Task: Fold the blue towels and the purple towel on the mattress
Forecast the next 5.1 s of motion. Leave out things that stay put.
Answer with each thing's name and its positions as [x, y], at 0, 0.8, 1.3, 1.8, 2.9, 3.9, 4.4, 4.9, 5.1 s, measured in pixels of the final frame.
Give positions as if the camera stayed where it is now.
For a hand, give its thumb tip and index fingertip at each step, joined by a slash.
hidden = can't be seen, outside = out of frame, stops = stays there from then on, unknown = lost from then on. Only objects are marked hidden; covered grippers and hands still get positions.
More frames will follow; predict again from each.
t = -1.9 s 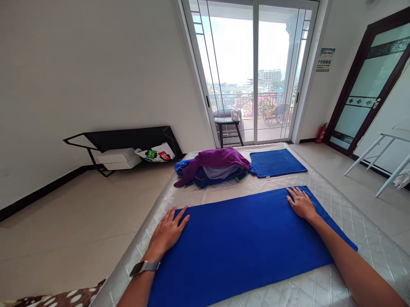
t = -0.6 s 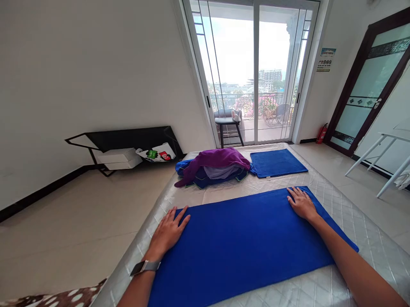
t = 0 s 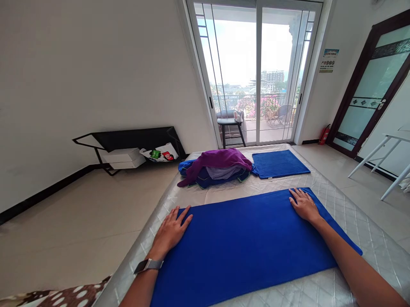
right hand: [290, 197]/[288, 189] [290, 197]/[289, 190] [235, 215]/[233, 204] [301, 194]/[300, 187] [299, 196]/[297, 188] [255, 205]/[252, 196] [282, 198]/[279, 190] [297, 194]/[295, 186] [297, 194]/[294, 186]

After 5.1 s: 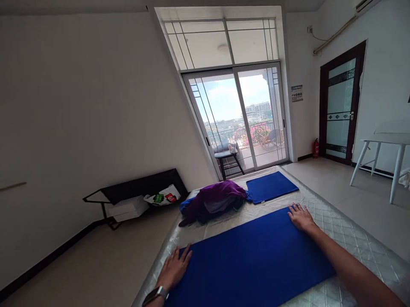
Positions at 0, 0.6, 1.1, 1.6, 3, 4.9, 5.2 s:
left hand: [188, 257]/[189, 246] [210, 250]/[209, 239] [206, 253]/[205, 243] [211, 292]/[215, 273] [186, 272]/[188, 258] unknown
right hand: [288, 212]/[286, 205] [262, 226]/[262, 217] [276, 224]/[275, 214] [269, 257]/[269, 238] [284, 227]/[282, 216] [292, 210]/[293, 203] [292, 210]/[293, 203]

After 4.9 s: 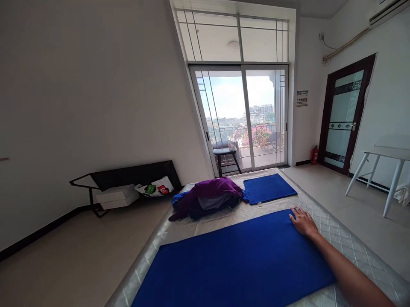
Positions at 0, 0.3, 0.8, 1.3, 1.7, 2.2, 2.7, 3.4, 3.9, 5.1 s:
right hand: [290, 214]/[290, 207] [290, 214]/[291, 207] [290, 214]/[290, 207] [291, 214]/[291, 206] [242, 231]/[239, 220] [280, 219]/[279, 210] [290, 215]/[288, 208] [265, 227]/[265, 217] [291, 215]/[289, 208] [293, 208]/[291, 209]

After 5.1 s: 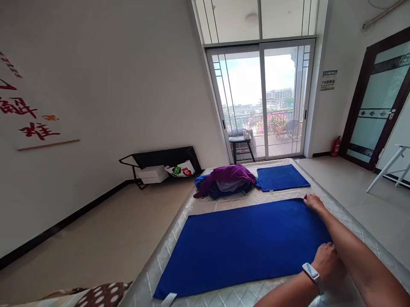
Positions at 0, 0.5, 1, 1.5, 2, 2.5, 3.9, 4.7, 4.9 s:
blue towel: [249, 243] [234, 245] [229, 246] [210, 250] [207, 253] [211, 252] [288, 240] [296, 215] [267, 238]
left hand: [345, 261]/[345, 263] [313, 254]/[316, 251] [301, 245]/[307, 243] [249, 247]/[254, 247] [153, 293]/[158, 283] [158, 290]/[162, 292] [265, 263]/[265, 251] [295, 250]/[300, 248] [230, 263]/[235, 262]
right hand: [304, 200]/[302, 199] [296, 203]/[298, 201] [294, 190]/[294, 191] [246, 182]/[246, 182] [188, 212]/[182, 214] [190, 215]/[187, 216] [291, 156]/[290, 155] [290, 152]/[288, 150] [239, 196]/[236, 196]

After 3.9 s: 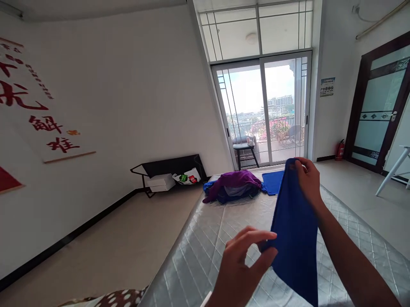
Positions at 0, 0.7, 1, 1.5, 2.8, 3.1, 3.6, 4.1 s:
blue towel: [296, 230] [301, 211] [274, 238] [262, 245] [259, 247] stops
left hand: [277, 248]/[277, 238] [302, 239]/[307, 237] [242, 261]/[247, 261] [218, 290]/[225, 288] [245, 222]/[239, 215] [261, 219]/[258, 211] [236, 222]/[228, 215] [246, 216]/[238, 211]
right hand: [294, 158]/[293, 158] [293, 155]/[291, 153] [247, 199]/[244, 199] [229, 215]/[226, 214] [273, 217]/[276, 208] stops

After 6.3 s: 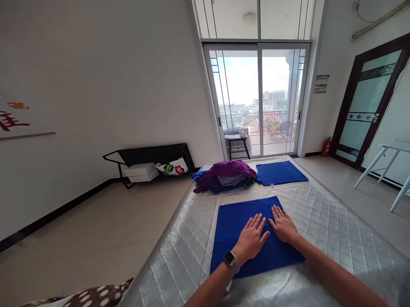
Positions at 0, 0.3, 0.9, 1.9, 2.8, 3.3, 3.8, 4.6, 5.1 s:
left hand: [268, 233]/[266, 218] [260, 237]/[255, 221] [233, 248]/[224, 232] [240, 274]/[235, 251] [248, 245]/[243, 229] [228, 258]/[220, 240] [271, 220]/[265, 210] [235, 219]/[225, 211] [233, 221]/[225, 212]
right hand: [268, 219]/[271, 207] [268, 218]/[271, 206] [271, 227]/[273, 214] [273, 233]/[274, 218] [272, 243]/[274, 225] [269, 227]/[271, 215] [268, 220]/[269, 208] [268, 211]/[273, 203] [265, 204]/[269, 196]

